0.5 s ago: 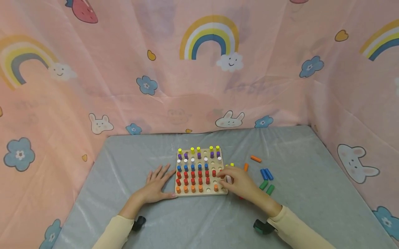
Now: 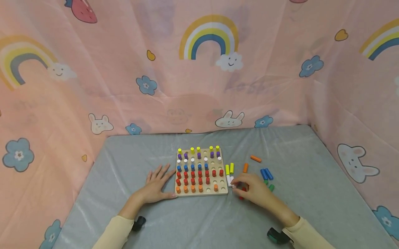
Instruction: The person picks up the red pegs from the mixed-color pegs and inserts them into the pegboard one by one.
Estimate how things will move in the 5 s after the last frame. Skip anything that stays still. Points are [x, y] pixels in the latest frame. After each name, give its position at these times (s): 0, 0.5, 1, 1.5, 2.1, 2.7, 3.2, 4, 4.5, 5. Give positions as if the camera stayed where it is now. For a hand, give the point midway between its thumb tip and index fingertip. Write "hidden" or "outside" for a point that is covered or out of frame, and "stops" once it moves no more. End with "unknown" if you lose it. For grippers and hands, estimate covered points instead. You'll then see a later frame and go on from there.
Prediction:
red peg: [241, 196] [241, 196] [244, 194] [245, 196] [242, 194] [239, 191] [234, 183] [221, 178] [217, 177] [216, 178]
right hand: [237, 186] [241, 191] [245, 193] [247, 195] [242, 194] [239, 190] [234, 183] [223, 179] [220, 178] [219, 178]

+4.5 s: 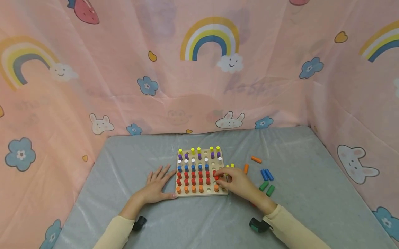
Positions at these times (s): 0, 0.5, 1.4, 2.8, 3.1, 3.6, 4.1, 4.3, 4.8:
purple peg: hidden hidden hidden hidden [261, 195] [257, 199] [254, 201] [253, 196] [250, 191]
right hand: [220, 178] [219, 179] [220, 180] [246, 188] [251, 192] [256, 199] [259, 203] stops

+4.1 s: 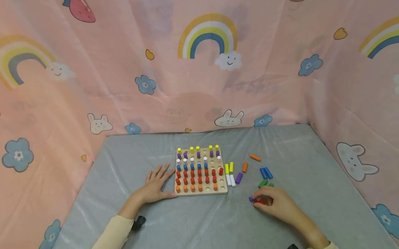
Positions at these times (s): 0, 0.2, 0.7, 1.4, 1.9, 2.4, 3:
red peg: [262, 201] [260, 203] [258, 202] [252, 196] [240, 184] [229, 175] [223, 174]
purple peg: [253, 199] [252, 194] [249, 190] [249, 190] [249, 190] hidden hidden
right hand: [258, 201] [257, 203] [256, 200] [251, 195] [241, 185] [231, 177] [225, 175]

